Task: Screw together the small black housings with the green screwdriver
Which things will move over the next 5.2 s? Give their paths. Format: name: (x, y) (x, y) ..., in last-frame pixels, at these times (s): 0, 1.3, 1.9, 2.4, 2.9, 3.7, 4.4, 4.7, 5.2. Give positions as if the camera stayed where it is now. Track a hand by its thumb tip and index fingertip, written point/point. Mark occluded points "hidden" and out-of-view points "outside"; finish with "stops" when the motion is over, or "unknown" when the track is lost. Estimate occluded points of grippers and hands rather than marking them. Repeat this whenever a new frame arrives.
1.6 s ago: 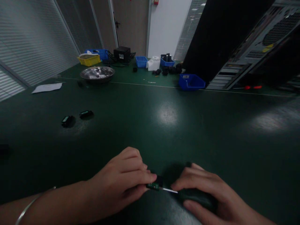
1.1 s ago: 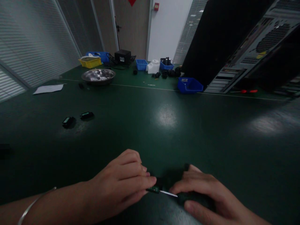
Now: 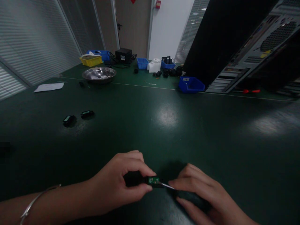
green-handled screwdriver: (187, 196) (188, 194) (190, 184) (188, 185) (185, 189) (184, 194) stops
small black housing: (151, 182) (154, 182) (149, 183) (152, 174) (149, 181) (151, 184) (152, 184) (151, 182) (151, 184)
left hand: (149, 185)/(156, 182) (148, 187)/(157, 184) (140, 173)/(159, 167) (146, 182)/(160, 186) (148, 187)/(161, 172) (153, 189)/(159, 182) (153, 191)/(161, 185) (151, 183)/(159, 178) (153, 187)/(160, 181)
right hand: (182, 199)/(168, 192) (181, 194)/(165, 184) (186, 188)/(176, 176) (185, 188)/(173, 176) (183, 196)/(170, 183) (181, 198)/(166, 187) (179, 193)/(164, 184) (180, 199)/(165, 188) (179, 197)/(163, 186)

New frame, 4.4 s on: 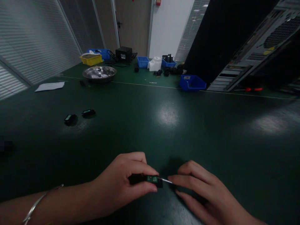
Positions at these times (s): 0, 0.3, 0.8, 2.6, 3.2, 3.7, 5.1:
green-handled screwdriver: (186, 192) (185, 193) (186, 192) hidden (173, 178) (176, 181) (179, 163)
small black housing: (153, 181) (152, 180) (153, 182) (145, 167) (145, 169) (144, 169) (146, 164)
small green circuit board: (152, 179) (152, 180) (152, 181) (144, 168) (144, 170) (144, 169) (145, 183)
left hand: (154, 188)/(162, 183) (153, 181)/(160, 176) (154, 185)/(161, 179) (143, 172)/(155, 162) (142, 172)/(155, 166) (145, 172)/(154, 165) (135, 164)/(150, 156)

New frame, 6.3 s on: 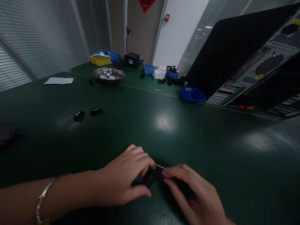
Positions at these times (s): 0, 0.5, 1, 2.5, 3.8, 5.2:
green-handled screwdriver: (171, 173) (171, 173) (171, 173) (171, 173) (178, 175) (182, 168)
small black housing: (150, 178) (147, 183) (150, 186) (155, 188) (157, 182) (102, 123)
left hand: (150, 197)/(153, 178) (158, 216)/(150, 181) (159, 214)/(150, 182) (156, 202)/(154, 192) (160, 199)/(156, 199) (89, 128)/(100, 125)
right hand: (169, 182)/(162, 176) (166, 211)/(150, 191) (154, 198)/(153, 191) (154, 192)/(155, 183) (177, 183)/(170, 170) (181, 172)/(172, 161)

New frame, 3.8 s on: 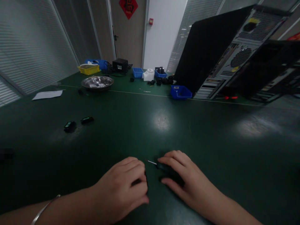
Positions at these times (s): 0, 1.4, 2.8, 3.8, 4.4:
green-handled screwdriver: (166, 169) (169, 162) (172, 161) (176, 161) (173, 165)
small black housing: (146, 179) (93, 131) (155, 180) (145, 166) (144, 165)
left hand: (149, 193)/(145, 194) (80, 138)/(91, 133) (147, 179)/(154, 185) (139, 168)/(145, 166) (138, 165)/(145, 162)
right hand: (166, 177)/(159, 165) (169, 166)/(160, 157) (171, 165)/(164, 158) (176, 167)/(165, 155) (171, 172)/(167, 166)

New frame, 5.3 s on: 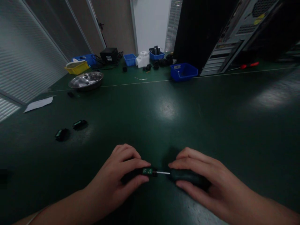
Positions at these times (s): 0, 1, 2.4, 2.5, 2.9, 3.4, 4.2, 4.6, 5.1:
small black housing: (148, 172) (149, 176) (150, 174) (150, 175) (151, 175) (150, 174) (151, 179) (147, 186) (145, 176)
left hand: (144, 175)/(152, 169) (145, 177)/(155, 170) (144, 178)/(155, 170) (145, 179)/(156, 170) (146, 180)/(157, 171) (146, 179)/(156, 170) (152, 198)/(160, 171) (140, 195)/(168, 181) (142, 177)/(142, 174)
right hand: (181, 184)/(168, 171) (182, 185)/(167, 167) (181, 184)/(161, 171) (181, 184)/(161, 170) (178, 184)/(160, 170) (179, 185)/(160, 170) (182, 180)/(165, 165) (182, 179)/(166, 164) (182, 183)/(163, 168)

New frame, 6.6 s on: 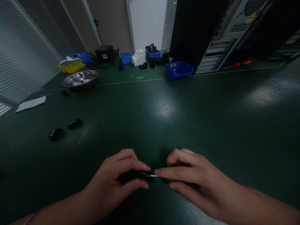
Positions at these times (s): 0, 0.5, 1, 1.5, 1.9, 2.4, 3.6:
green-handled screwdriver: (174, 181) (179, 170) (178, 168) (179, 164) (167, 163) stops
small black housing: (146, 178) (148, 185) stops
small green circuit board: (143, 174) (143, 167) (143, 166) hidden hidden hidden (169, 185)
left hand: (146, 183)/(152, 172) (151, 198)/(151, 155) (135, 165)/(149, 162) (136, 169)/(146, 167) (141, 178)/(153, 187) (145, 202)/(159, 220) (133, 194)/(163, 185)
right hand: (174, 185)/(153, 172) (177, 176)/(159, 163) (176, 173)/(159, 160) (177, 167)/(161, 153) (172, 192)/(164, 183) (163, 214)/(158, 209) (173, 199)/(170, 191)

